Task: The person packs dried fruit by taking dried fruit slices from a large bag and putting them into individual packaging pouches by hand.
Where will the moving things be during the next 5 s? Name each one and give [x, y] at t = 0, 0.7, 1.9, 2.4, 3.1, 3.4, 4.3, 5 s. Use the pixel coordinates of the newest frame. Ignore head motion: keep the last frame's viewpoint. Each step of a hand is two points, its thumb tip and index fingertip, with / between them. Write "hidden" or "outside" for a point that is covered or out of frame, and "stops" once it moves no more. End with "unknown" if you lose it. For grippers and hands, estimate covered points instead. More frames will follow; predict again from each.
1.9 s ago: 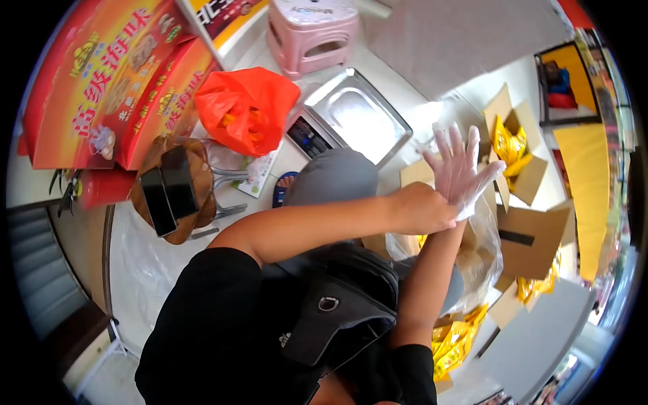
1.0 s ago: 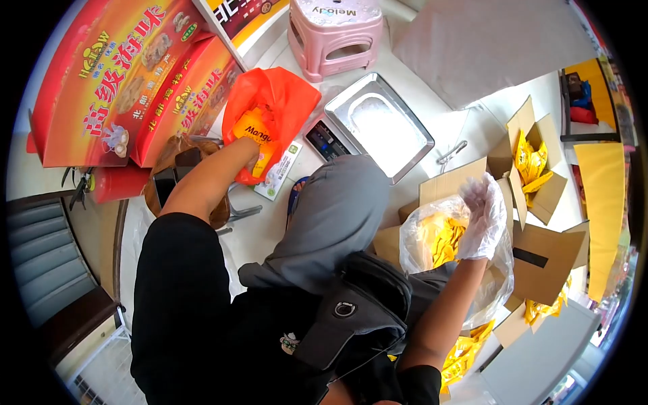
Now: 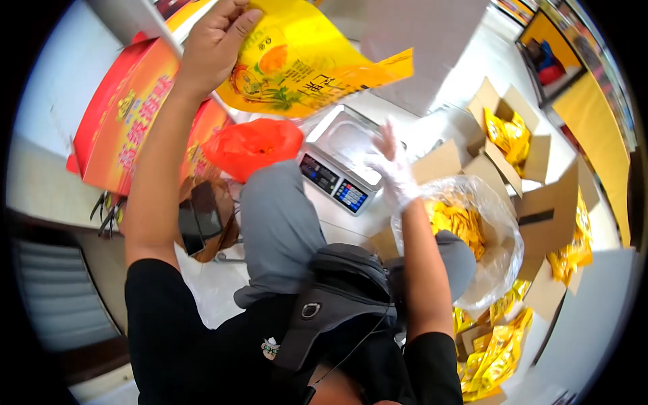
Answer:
yellow Mango pouch: [299, 63] [411, 147] [415, 172] [414, 175] [428, 177] [435, 176] [421, 143] [429, 139]
left hand: [253, 19]/[260, 11] [413, 151]/[407, 158] [413, 159]/[407, 158] [404, 158]/[414, 154] [435, 207]/[449, 204] [427, 196]/[446, 190] [405, 123]/[423, 109] [417, 116]/[435, 105]
right hand: [371, 152]/[390, 119] [400, 169]/[412, 164] [428, 187]/[427, 185] [439, 190]/[440, 189] [399, 173]/[398, 162] [389, 168]/[388, 159] [468, 221]/[476, 208] [471, 213]/[476, 204]

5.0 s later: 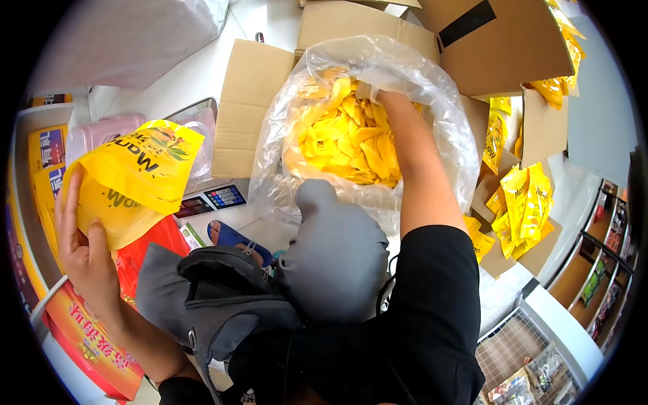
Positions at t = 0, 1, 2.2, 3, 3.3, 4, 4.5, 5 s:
yellow Mango pouch: [134, 180] [303, 258] [301, 232] [284, 215] [283, 202] [299, 234] [270, 231] [226, 275]
handful of dried mango slices: [364, 96] [543, 229] [375, 243] [361, 217] [371, 227] [353, 226] hidden hidden
left hand: [87, 223]/[78, 172] [242, 266]/[272, 187] [336, 236]/[355, 178] [324, 213]/[335, 138] [339, 204]/[376, 119] [317, 183]/[354, 113] [262, 196]/[291, 129] [191, 235]/[146, 166]
right hand: [361, 83]/[359, 64] [576, 249]/[567, 187] [377, 319]/[395, 231] [408, 214]/[399, 198] [392, 225]/[402, 181] [363, 218]/[365, 180] [311, 201]/[317, 181] [242, 232]/[239, 213]

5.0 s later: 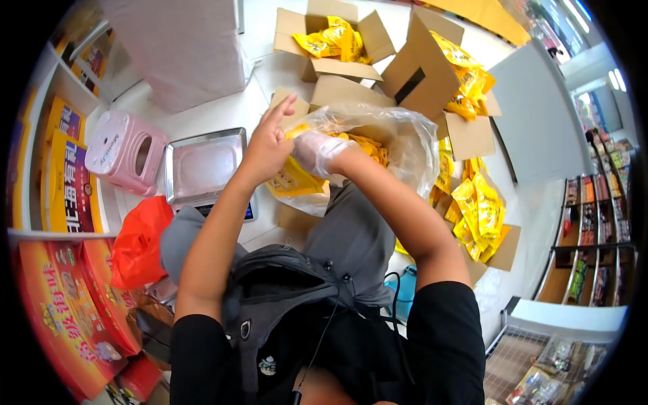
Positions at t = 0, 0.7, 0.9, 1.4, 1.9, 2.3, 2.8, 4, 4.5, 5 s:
yellow Mango pouch: [295, 172] [239, 154] [223, 143] [174, 165] [208, 178] [211, 180] [212, 179] [181, 180] [183, 168] [194, 155]
left hand: [284, 141]/[291, 93] [211, 146]/[199, 102] [195, 141]/[181, 101] [135, 136]/[120, 120] [106, 165]/[90, 151] [105, 167]/[92, 155] [110, 165]/[95, 154] [167, 171]/[168, 133] [160, 158]/[156, 122] [177, 147]/[174, 112]
right hand: [304, 157]/[299, 153] [250, 132]/[259, 133] [228, 105]/[237, 104] [187, 147]/[190, 145] [233, 179]/[246, 177] [245, 177]/[252, 182] [241, 180]/[251, 183] [171, 175]/[170, 158] [174, 161]/[178, 157] [192, 113]/[192, 108]

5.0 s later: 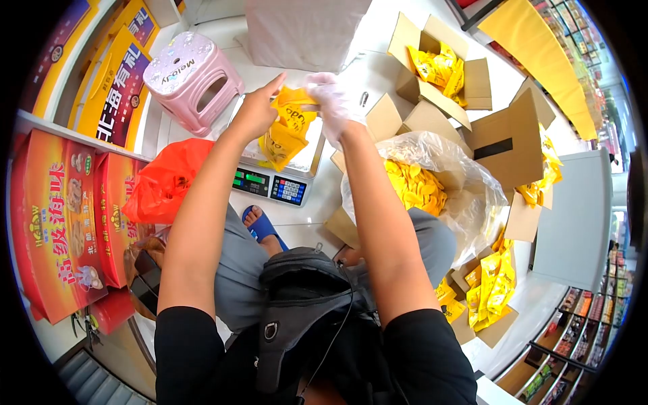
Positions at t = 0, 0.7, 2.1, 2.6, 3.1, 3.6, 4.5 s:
yellow Mango pouch: [287, 127] [274, 140] [282, 149] [281, 147] [181, 102] [225, 234] [221, 265]
left hand: [270, 109]/[283, 70] [299, 136]/[300, 125] [189, 219]/[188, 210] [182, 231]/[186, 224] [108, 162]/[103, 133] [155, 301]/[150, 270] [173, 306]/[158, 299]
right hand: [311, 84]/[310, 77] [467, 171]/[464, 163] [299, 181]/[310, 175] [302, 158]/[303, 158] [156, 148]/[154, 124] [222, 326]/[157, 274] [279, 301]/[274, 289]

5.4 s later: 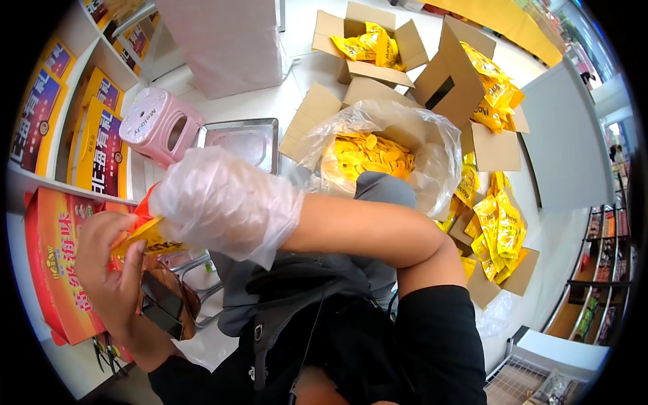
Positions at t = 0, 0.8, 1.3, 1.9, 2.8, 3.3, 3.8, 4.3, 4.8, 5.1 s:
yellow Mango pouch: [154, 237] [237, 202] [257, 160] [362, 22] [367, 43] stops
yellow Mango pouch: hidden hidden hidden hidden [168, 228] [178, 228] [178, 229] [126, 159] [197, 144] [210, 123]
left hand: [129, 237]/[124, 223] [155, 190]/[150, 179] [128, 168]/[119, 167] [124, 196]/[125, 195] [185, 224]/[184, 224] [192, 230]/[192, 232] [159, 221]/[160, 222] [96, 158]/[96, 151] [147, 125]/[151, 120] [168, 139]/[158, 137]
right hand: [176, 231]/[179, 212] [203, 198]/[198, 185] [213, 177]/[221, 160] [359, 6]/outside [349, 110]/[352, 107] [351, 117]/[353, 114] [350, 112]/[351, 109] [218, 154]/[214, 99] [225, 109]/[204, 132] [225, 117]/[224, 112]

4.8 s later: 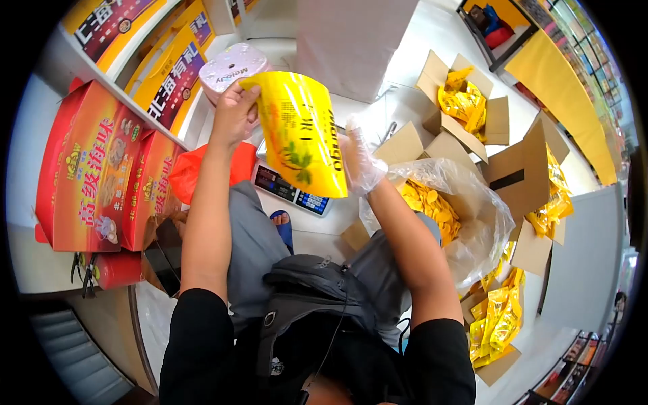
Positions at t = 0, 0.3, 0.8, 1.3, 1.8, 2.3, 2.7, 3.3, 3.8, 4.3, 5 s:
yellow Mango pouch: [302, 134] [323, 120] [330, 122] [333, 154] [320, 149] [335, 164] [346, 156] [341, 135] [384, 146] [391, 138] [400, 179]
left hand: [258, 87]/[262, 83] [262, 108]/[250, 100] [324, 126]/[325, 132] [347, 133]/[336, 142] [338, 145]/[332, 152] [328, 141]/[326, 134] [321, 151]/[336, 141] [372, 160]/[383, 144] [398, 187]/[412, 178] [367, 141]/[382, 131] [369, 170]/[390, 148]
right hand: [349, 117]/[311, 124] [342, 123]/[340, 116] [329, 134]/[336, 131] [340, 147]/[331, 141] [342, 155]/[346, 153] [351, 159]/[350, 158] [371, 154]/[370, 150] [372, 158]/[368, 150] [375, 149]/[375, 144] [363, 144]/[364, 140] [434, 210]/[443, 204]

